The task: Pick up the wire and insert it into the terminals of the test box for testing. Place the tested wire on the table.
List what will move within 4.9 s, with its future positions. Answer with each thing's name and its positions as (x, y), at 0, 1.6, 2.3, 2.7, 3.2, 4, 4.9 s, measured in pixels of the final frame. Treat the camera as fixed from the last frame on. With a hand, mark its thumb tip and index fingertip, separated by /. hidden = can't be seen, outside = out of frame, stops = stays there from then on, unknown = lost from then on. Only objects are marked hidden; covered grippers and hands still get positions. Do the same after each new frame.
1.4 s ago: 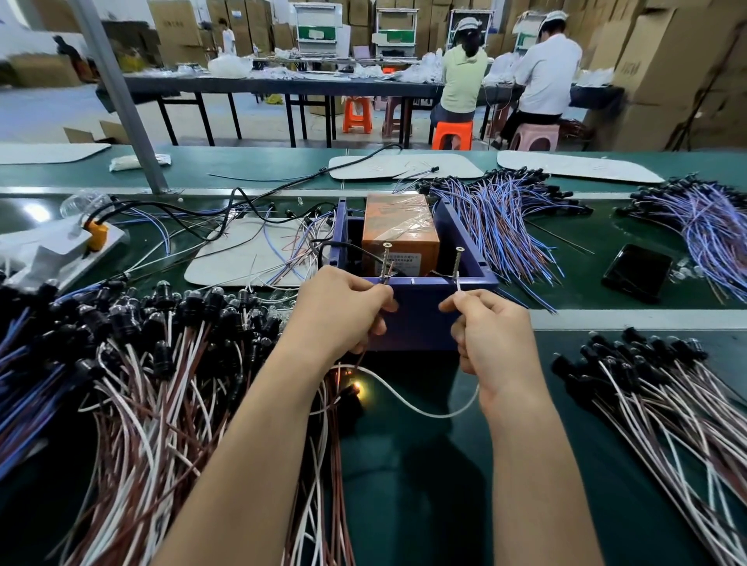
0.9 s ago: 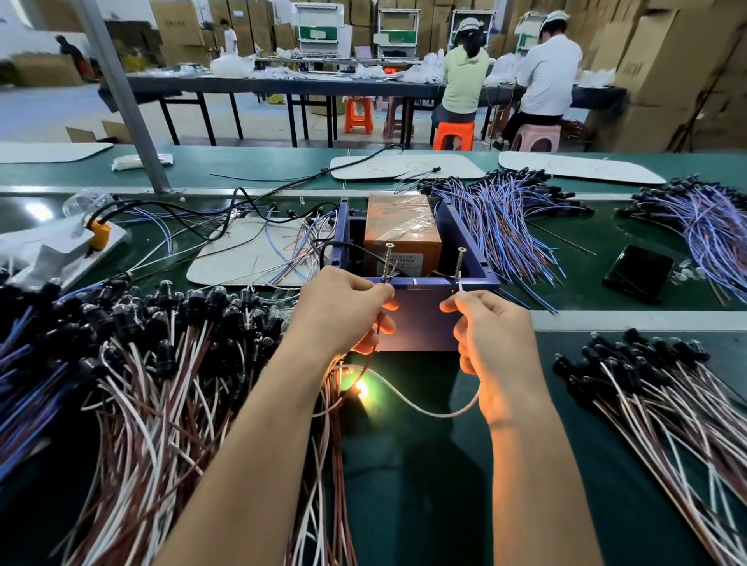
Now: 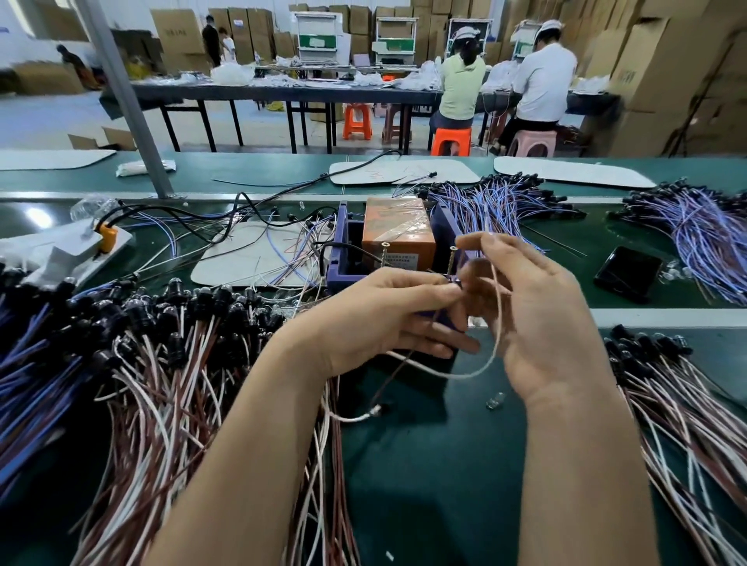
white and brown wire with black bulb socket: (409, 362) (415, 351) (460, 364) (631, 331) (687, 457) hidden hidden
left hand: (462, 295)/(465, 321) (479, 233)/(503, 249) (528, 262)/(556, 256) (700, 437)/(701, 373) (453, 225)/(523, 246) (384, 244)/(406, 242) (398, 282)/(418, 255)
right hand: (482, 239)/(459, 245) (490, 366)/(445, 369) (444, 390)/(389, 454) outside (633, 342)/(637, 341) (321, 346)/(339, 351) (402, 309)/(395, 289)

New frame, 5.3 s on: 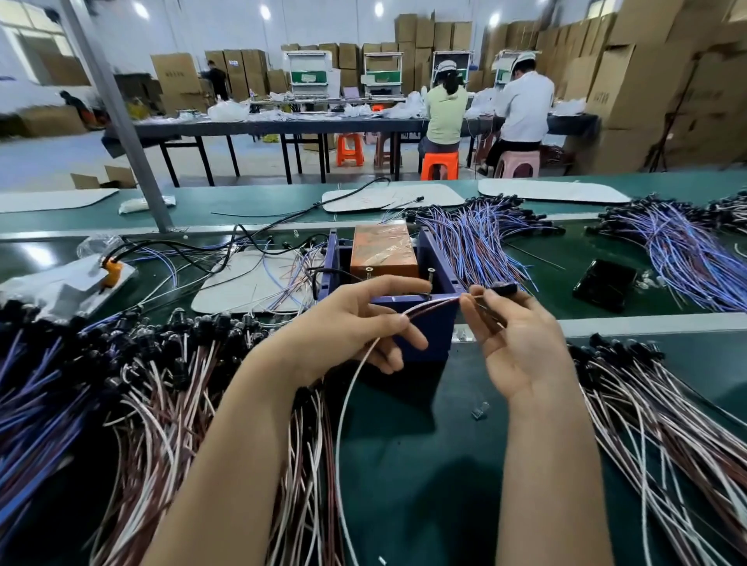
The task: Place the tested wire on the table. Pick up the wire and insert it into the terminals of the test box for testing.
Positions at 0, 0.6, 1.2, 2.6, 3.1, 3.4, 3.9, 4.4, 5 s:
white and brown wire with black bulb socket: (385, 329) (402, 295) (441, 342) (374, 348) (369, 380) (373, 413) stops
left hand: (409, 316)/(433, 298) (375, 253)/(402, 256) (428, 292)/(442, 305) (401, 305)/(403, 310) (373, 319)/(371, 339) stops
right hand: (479, 290)/(490, 287) (479, 344)/(471, 337) (457, 250)/(434, 254) (515, 299)/(489, 304) (514, 289)/(473, 295) (485, 292)/(458, 294) (446, 320)/(427, 325) (450, 333)/(435, 344) (454, 332)/(442, 345)

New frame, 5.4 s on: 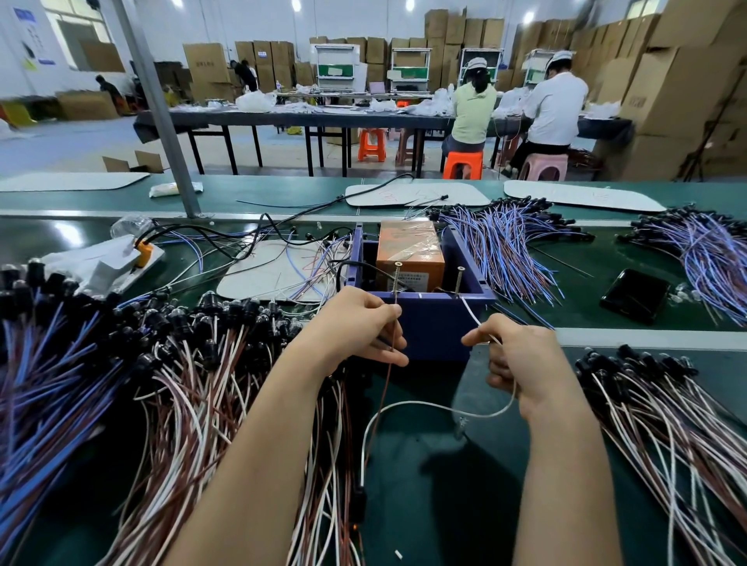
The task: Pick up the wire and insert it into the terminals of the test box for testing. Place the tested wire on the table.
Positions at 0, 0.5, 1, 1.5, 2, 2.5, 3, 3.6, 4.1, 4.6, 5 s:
white and brown wire with black bulb socket: (394, 404) (393, 403) (395, 410) (456, 365) (455, 297) (569, 240) outside hidden hidden hidden hidden
white and brown wire with black bulb socket: hidden hidden hidden hidden hidden hidden hidden hidden (347, 430) (409, 326) (452, 300)
left hand: (397, 310)/(399, 337) (397, 309)/(399, 338) (418, 319)/(414, 343) (471, 263)/(484, 291) (423, 198)/(447, 206) (456, 226)/(457, 213) (544, 493)/(601, 461) (366, 283)/(376, 296) (358, 313)/(362, 322) (438, 320)/(471, 289) (418, 262)/(445, 263)
right hand: (478, 332)/(465, 343) (478, 330)/(462, 341) (498, 301)/(480, 314) (574, 246)/(511, 278) (415, 378)/(405, 375) (739, 202)/(743, 219) (730, 340)/(723, 359) (423, 376)/(418, 380) (334, 367)/(338, 356) (555, 288)/(563, 287) (541, 354)/(549, 365)

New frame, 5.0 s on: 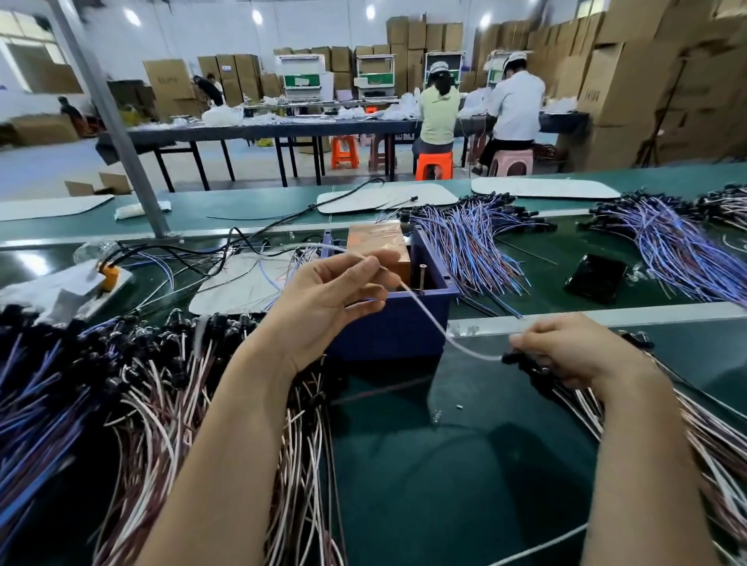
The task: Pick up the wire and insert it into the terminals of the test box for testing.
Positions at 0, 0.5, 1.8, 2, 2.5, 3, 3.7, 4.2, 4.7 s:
white and brown wire with black bulb socket: (414, 296) (420, 353) (407, 364) (410, 365) (410, 370) (404, 378) stops
left hand: (375, 263)/(401, 262) (423, 297)/(423, 327) (386, 310)/(393, 320) (378, 319)/(387, 325) (364, 313)/(373, 331) (365, 309)/(374, 331) (363, 310)/(373, 331) (364, 309)/(373, 331) (370, 309)/(379, 332)
right hand: (506, 341)/(514, 350) (380, 274)/(371, 258) (522, 264)/(527, 328) (518, 289)/(510, 276) (521, 270)/(504, 280) (467, 296)/(451, 290) (459, 297)/(440, 294) (461, 298)/(439, 295) (471, 289)/(449, 283)

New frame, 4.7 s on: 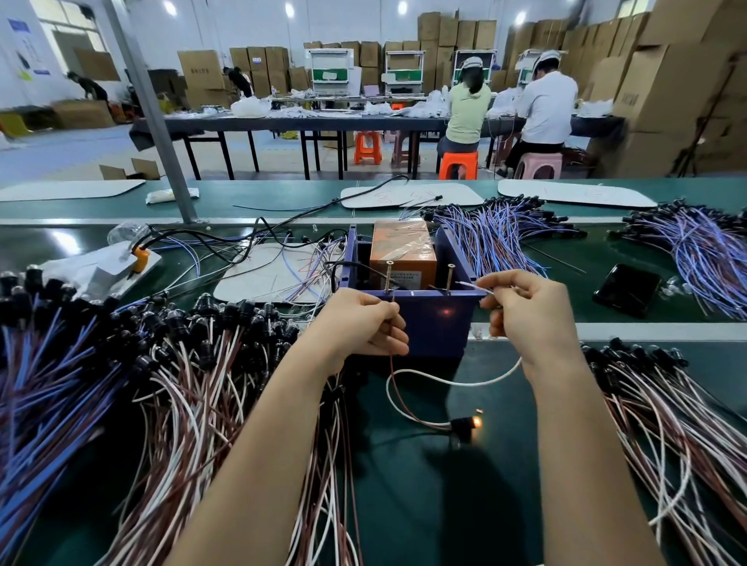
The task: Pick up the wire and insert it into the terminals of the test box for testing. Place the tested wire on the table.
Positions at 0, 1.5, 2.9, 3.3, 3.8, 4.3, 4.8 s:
white and brown wire with black bulb socket: (426, 376) (429, 382) (678, 456) hidden hidden hidden hidden
white and brown wire with black bulb socket: hidden hidden hidden (419, 368) (404, 301) (425, 299) (455, 371)
left hand: (394, 306)/(403, 330) (471, 377)/(470, 384) (339, 409)/(354, 373) (429, 354)/(431, 341) (265, 161)/(255, 148) (418, 268)/(434, 266) (444, 380)/(445, 384)
right hand: (499, 293)/(478, 285) (463, 239)/(454, 232) (635, 369)/(638, 363) (451, 373)/(441, 371) (449, 357)/(435, 368) (484, 301)/(470, 295) (494, 282)/(483, 288)

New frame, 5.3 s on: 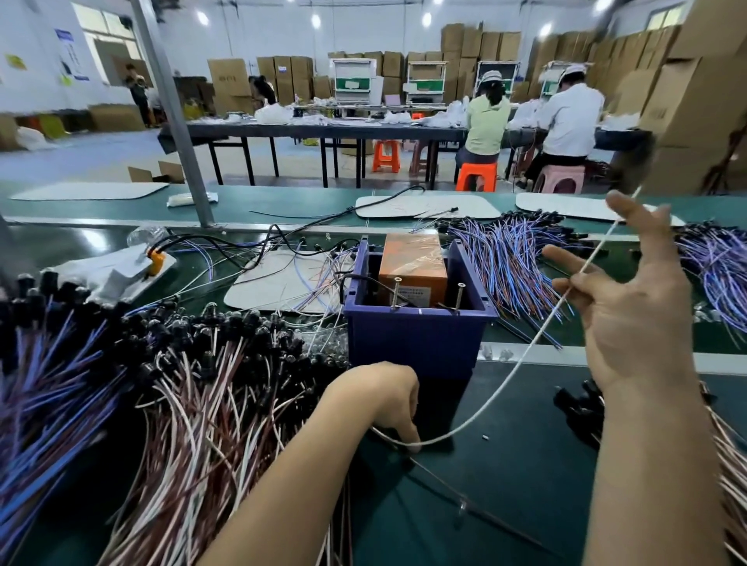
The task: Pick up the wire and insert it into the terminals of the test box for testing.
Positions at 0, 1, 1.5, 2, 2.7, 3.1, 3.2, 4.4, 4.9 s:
white and brown wire with black bulb socket: (467, 422) (555, 518) hidden hidden (440, 453) (437, 459) (437, 459) (443, 495) (443, 495)
left hand: (419, 446)/(408, 416) (502, 555)/(504, 522) unknown
right hand: (578, 271)/(601, 193) (576, 308)/(574, 278) unknown

